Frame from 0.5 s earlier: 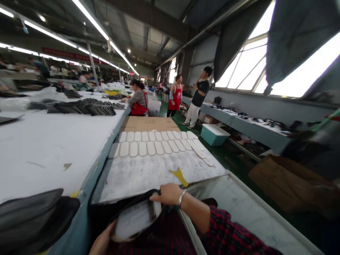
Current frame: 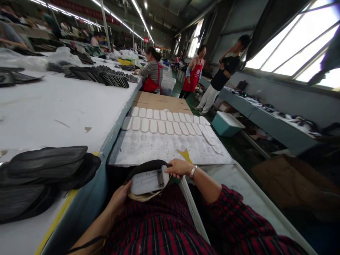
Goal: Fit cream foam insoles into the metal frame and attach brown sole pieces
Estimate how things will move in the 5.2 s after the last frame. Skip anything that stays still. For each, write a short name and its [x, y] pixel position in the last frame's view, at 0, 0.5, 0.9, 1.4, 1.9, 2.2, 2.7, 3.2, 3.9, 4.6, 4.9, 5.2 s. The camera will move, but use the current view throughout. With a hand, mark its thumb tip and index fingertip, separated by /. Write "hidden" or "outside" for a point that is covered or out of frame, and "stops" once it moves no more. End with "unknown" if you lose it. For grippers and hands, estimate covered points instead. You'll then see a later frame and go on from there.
dark brown leather pouch: [149, 178] [150, 177] [148, 175] [154, 182] [152, 180] [152, 181] [153, 183] [156, 183] [150, 186] [147, 185] [143, 185] [143, 185]
white oval form with metal hinge: [149, 181] [151, 180] [150, 181] [154, 179] [152, 184] [152, 180] [153, 179] [156, 178] [150, 182] [147, 180] [143, 180] [142, 181]
left hand: [134, 182]/[137, 180] [138, 189]/[139, 183] [131, 182]/[134, 185] [134, 187]/[136, 188] [136, 178]/[139, 174] [140, 173]/[140, 178] [136, 180]/[133, 188] [140, 171]/[136, 178] [129, 183]/[126, 192] [127, 176]/[125, 182] [130, 175]/[126, 171] [131, 170]/[132, 171]
right hand: [165, 172]/[170, 174] [173, 171]/[172, 173] [170, 171]/[170, 173] [176, 172]/[174, 172] [171, 173]/[168, 168] [169, 167]/[170, 170] [175, 175]/[175, 177] [177, 179]/[179, 181] [166, 168]/[168, 172] [169, 177]/[172, 183] [164, 168]/[166, 170] [165, 169]/[166, 172]

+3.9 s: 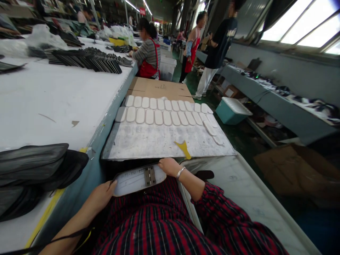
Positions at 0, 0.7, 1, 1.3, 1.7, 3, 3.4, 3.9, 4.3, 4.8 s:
dark brown leather pouch: [140, 184] [137, 183] [133, 183] stops
white oval form with metal hinge: [140, 179] [137, 177] [133, 178] stops
left hand: [116, 181]/[115, 190] [115, 174]/[115, 179] [118, 173]/[116, 167] [119, 168]/[122, 168] [117, 178]/[113, 163] unknown
right hand: [158, 164]/[160, 168] [160, 175]/[164, 180] [155, 165]/[158, 167] [156, 166]/[158, 168] [152, 177]/[156, 171] [159, 176]/[160, 181] [160, 172]/[160, 177] stops

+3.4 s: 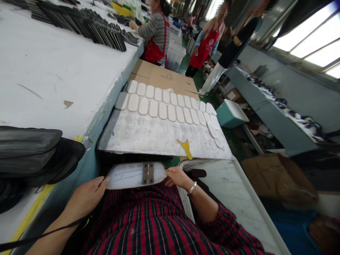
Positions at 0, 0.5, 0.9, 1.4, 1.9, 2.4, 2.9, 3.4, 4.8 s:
dark brown leather pouch: [137, 182] [135, 184] [137, 184] [139, 185] [139, 185] [139, 186] [138, 185] [133, 183] [147, 187]
white oval form with metal hinge: [137, 175] [135, 176] [136, 176] [138, 176] [138, 176] [138, 176] [138, 176] [133, 176] [144, 180]

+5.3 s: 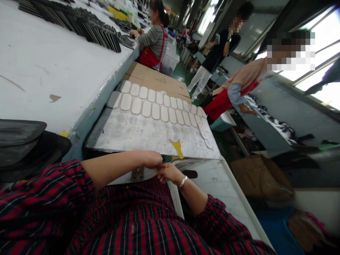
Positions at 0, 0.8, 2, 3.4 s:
dark brown leather pouch: [133, 183] [120, 180] [123, 181] [126, 182]
white oval form with metal hinge: [130, 176] [120, 171] [123, 172] [126, 172]
left hand: [155, 167]/[157, 171] [147, 173]/[148, 176] [87, 176]/[91, 174] [107, 168]/[106, 163]
right hand: [157, 174]/[157, 175] [157, 171]/[157, 173] [157, 172]/[157, 175] [151, 165]/[154, 168]

